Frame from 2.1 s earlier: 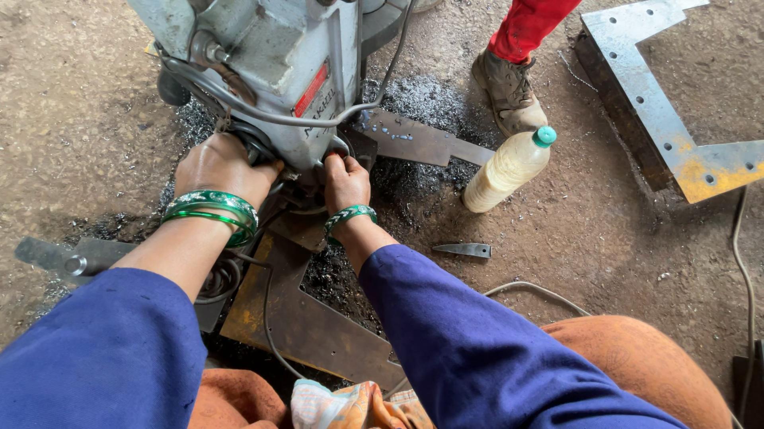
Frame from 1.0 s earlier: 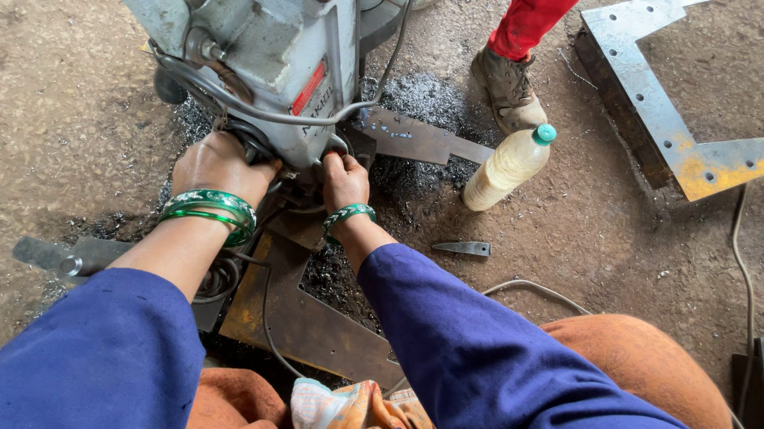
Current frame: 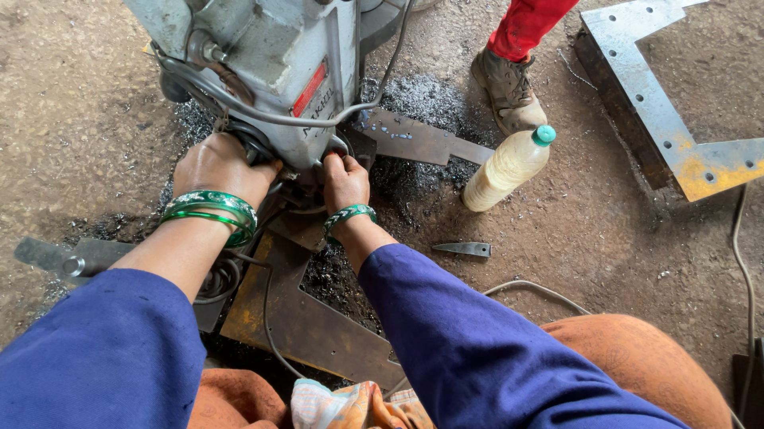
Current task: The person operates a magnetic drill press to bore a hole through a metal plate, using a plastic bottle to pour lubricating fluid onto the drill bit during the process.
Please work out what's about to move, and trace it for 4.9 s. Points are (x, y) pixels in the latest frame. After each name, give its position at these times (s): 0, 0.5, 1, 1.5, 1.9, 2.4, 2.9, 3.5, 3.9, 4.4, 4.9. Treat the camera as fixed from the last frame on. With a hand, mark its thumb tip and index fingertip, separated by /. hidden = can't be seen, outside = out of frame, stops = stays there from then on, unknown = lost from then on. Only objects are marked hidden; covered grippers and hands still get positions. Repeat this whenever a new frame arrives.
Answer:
plastic bottle of lubricant with green cap: (507, 168) (507, 168) (507, 168) (507, 168) (507, 168) (507, 168) (521, 168) (435, 178) (443, 179) stops
left hand: (281, 169)/(239, 164) (279, 168)/(239, 162) (280, 168)/(239, 164) (280, 168)/(240, 164) (280, 169)/(240, 165) (282, 168)/(241, 162) (291, 172)/(252, 172) (289, 166)/(254, 168) (286, 164)/(255, 165) (286, 163)/(251, 167) (282, 162)/(250, 161)
right hand: (331, 154)/(323, 160) (330, 155)/(324, 161) (330, 153)/(323, 159) (330, 154)/(323, 159) (331, 154)/(323, 162) (354, 156)/(344, 167) (492, 179)/(555, 170) (426, 202)/(446, 167) (430, 196)/(434, 169) (415, 187)/(433, 171) (435, 185)/(437, 173)

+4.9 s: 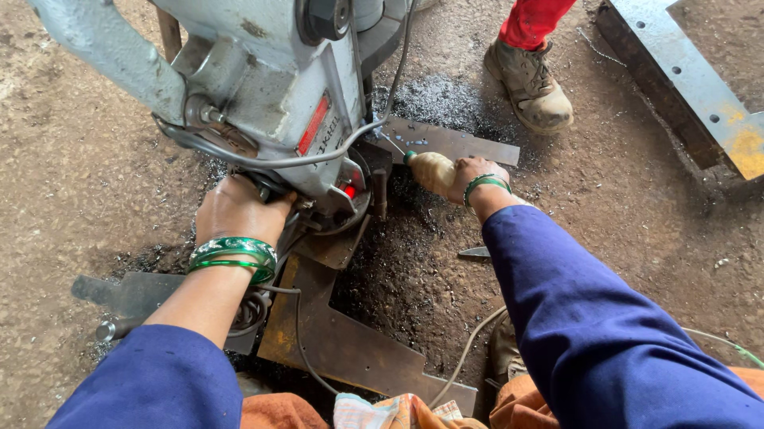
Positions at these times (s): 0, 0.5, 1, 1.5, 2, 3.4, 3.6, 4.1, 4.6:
plastic bottle of lubricant with green cap: (466, 188) (468, 192) (466, 181) (518, 164) (494, 169) stops
left hand: (294, 195)/(264, 197) (295, 195)/(263, 200) (294, 196)/(262, 203) (293, 196)/(255, 204) (280, 185)/(242, 185) (269, 184)/(228, 168) (286, 220)/(246, 208) (282, 238)/(253, 232) (268, 208)/(240, 202)
right hand: (456, 188)/(458, 173) (451, 195)/(459, 178) (453, 195)/(477, 167) (495, 168)/(530, 154) (475, 221)/(482, 205) (386, 214)/(379, 200) (364, 166)/(378, 181) (345, 202)/(352, 208) (334, 173)/(335, 177)

